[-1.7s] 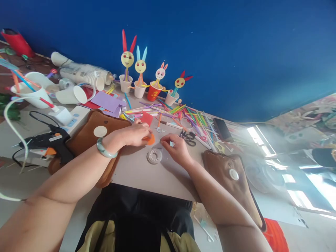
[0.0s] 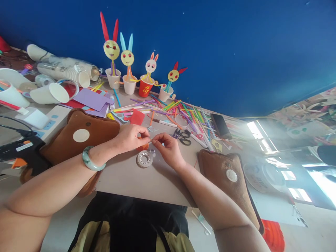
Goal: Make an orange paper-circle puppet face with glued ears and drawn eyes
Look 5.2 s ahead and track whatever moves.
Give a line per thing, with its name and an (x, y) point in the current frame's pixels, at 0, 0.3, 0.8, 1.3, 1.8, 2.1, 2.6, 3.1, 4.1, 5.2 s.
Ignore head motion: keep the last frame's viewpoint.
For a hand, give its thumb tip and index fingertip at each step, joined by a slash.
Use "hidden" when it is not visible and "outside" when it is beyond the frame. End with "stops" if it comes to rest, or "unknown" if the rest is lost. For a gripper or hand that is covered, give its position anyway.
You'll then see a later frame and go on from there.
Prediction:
small light-blue paper cutout: (151, 141) (149, 131) (149, 131) (151, 134) (153, 136) (152, 139) (152, 142) (152, 142) hidden hidden
left hand: (150, 139)/(146, 141) (150, 135)/(147, 139) (149, 131)/(147, 133) (145, 135)/(144, 136) (151, 141)/(151, 136) (152, 141)/(150, 140) (149, 142)/(149, 142) (149, 142)/(150, 144) (144, 134)/(146, 136) (139, 112)/(135, 114)
right hand: (152, 140)/(153, 142) (159, 136)/(158, 137) (159, 145)/(158, 146) (159, 145)/(155, 146) (151, 141)/(154, 135) (150, 140)/(154, 137) (153, 139)/(156, 140) (158, 138)/(158, 139) (113, 106)/(117, 100) (158, 137)/(160, 133)

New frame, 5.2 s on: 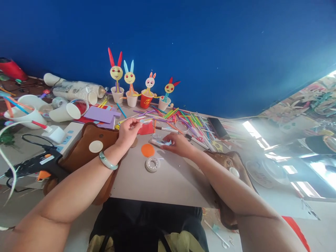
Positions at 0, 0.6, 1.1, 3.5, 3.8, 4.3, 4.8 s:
white and blue glue stick: (160, 143) (158, 144) (159, 142) (159, 144) (158, 144) (162, 140) (164, 137)
translucent glue stick cap: (153, 141) (152, 142) (152, 141) (153, 140) (152, 140) (156, 137) (160, 131)
left hand: (143, 122)/(140, 124) (143, 120)/(139, 122) (146, 125)/(143, 126) (149, 129)/(145, 131) (152, 133)/(148, 134) (151, 137)/(148, 140) (146, 139)/(147, 141)
right hand: (162, 143)/(163, 139) (160, 125)/(160, 125) (158, 143)/(158, 142) (173, 228)/(165, 215) (163, 151)/(165, 145) (165, 144)/(165, 142) (165, 141)/(164, 144)

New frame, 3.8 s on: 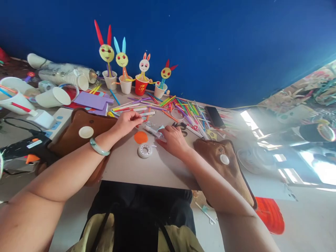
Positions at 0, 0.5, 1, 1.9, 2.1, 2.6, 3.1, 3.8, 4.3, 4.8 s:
white and blue glue stick: (152, 132) (156, 128) (158, 124) (156, 125) (156, 125) (154, 131) (153, 131) (157, 128) (153, 128) (156, 127)
translucent glue stick cap: (146, 128) (150, 125) (154, 118) (151, 119) (151, 120) (149, 128) (146, 128) (150, 127) (147, 127) (150, 125)
left hand: (145, 120)/(141, 122) (144, 125)/(142, 128) (140, 126)/(140, 129) (142, 130)/(142, 130) (139, 128)/(141, 129) (138, 127)/(141, 127) (144, 130)/(148, 124) (151, 122)/(146, 128) (146, 116)/(140, 130) (153, 124)/(150, 125)
right hand: (157, 139)/(159, 133) (159, 131)/(159, 130) (158, 129)/(158, 131) (157, 128)/(158, 131) (157, 129)/(159, 131) (157, 133)/(157, 131) (156, 134)/(156, 132) (158, 132)/(157, 129) (160, 135)/(154, 130) (161, 132)/(158, 127)

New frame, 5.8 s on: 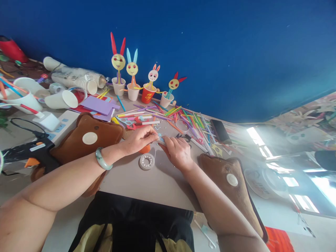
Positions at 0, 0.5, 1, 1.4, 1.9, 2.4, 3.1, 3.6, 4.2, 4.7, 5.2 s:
white and blue glue stick: (161, 140) (176, 132) (168, 136) (165, 140) (169, 141) (168, 141) (171, 144) (171, 145) (170, 146) (172, 146) (176, 144)
left hand: (159, 136)/(156, 138) (151, 123)/(148, 126) (141, 132)/(144, 133) (142, 132)/(143, 135) (151, 135)/(150, 136) (156, 141)/(155, 141) (156, 142)/(158, 144) (155, 145)/(159, 149) (155, 153)/(162, 162) (156, 150)/(163, 152) (157, 142)/(154, 144)
right hand: (159, 144)/(161, 138) (173, 135)/(174, 130) (166, 139)/(166, 134) (162, 143)/(163, 138) (160, 143)/(165, 145) (160, 143)/(162, 148) (162, 145)/(165, 146) unknown

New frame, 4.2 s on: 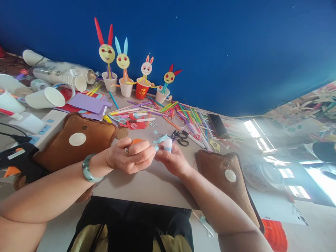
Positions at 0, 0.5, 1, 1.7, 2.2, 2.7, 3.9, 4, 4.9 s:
small light-blue paper cutout: (156, 148) (157, 147) (154, 143) (155, 144) (154, 142) (158, 158) (155, 140) stops
white and blue glue stick: (166, 145) (168, 145) (171, 143) (169, 142) (163, 138) (157, 140) (148, 129) stops
left hand: (149, 154)/(157, 162) (151, 149)/(158, 152) (151, 141)/(149, 143) (154, 147)/(149, 150) (153, 141)/(149, 144) (159, 158)/(155, 159) (156, 141)/(151, 143) stops
right hand: (158, 151)/(160, 152) (158, 150)/(163, 155) (160, 149)/(163, 150) (158, 147)/(160, 149) (158, 139)/(161, 146) (156, 148)/(144, 144) (175, 136)/(176, 140) (175, 137)/(176, 140) (172, 139)/(172, 138)

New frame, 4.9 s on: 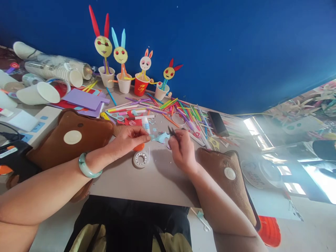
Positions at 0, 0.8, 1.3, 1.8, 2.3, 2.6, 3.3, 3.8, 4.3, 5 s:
small light-blue paper cutout: (153, 138) (153, 145) (154, 145) (154, 145) (153, 136) (153, 137) stops
small purple and black snips: (172, 133) (159, 144) (159, 145) (159, 145) (160, 140) (157, 139) stops
left hand: (155, 136)/(148, 142) (154, 146)/(149, 148) (153, 147)/(150, 149) (154, 147)/(150, 149) (153, 135)/(149, 139) (153, 137)/(152, 140) (157, 139)/(152, 144) (158, 140)/(153, 146) (157, 140)/(153, 145) (155, 138)/(153, 141)
right hand: (171, 136)/(172, 135) (158, 148)/(159, 146) (157, 149)/(159, 146) (157, 148)/(159, 147) (163, 140)/(160, 145) (157, 143)/(156, 147) stops

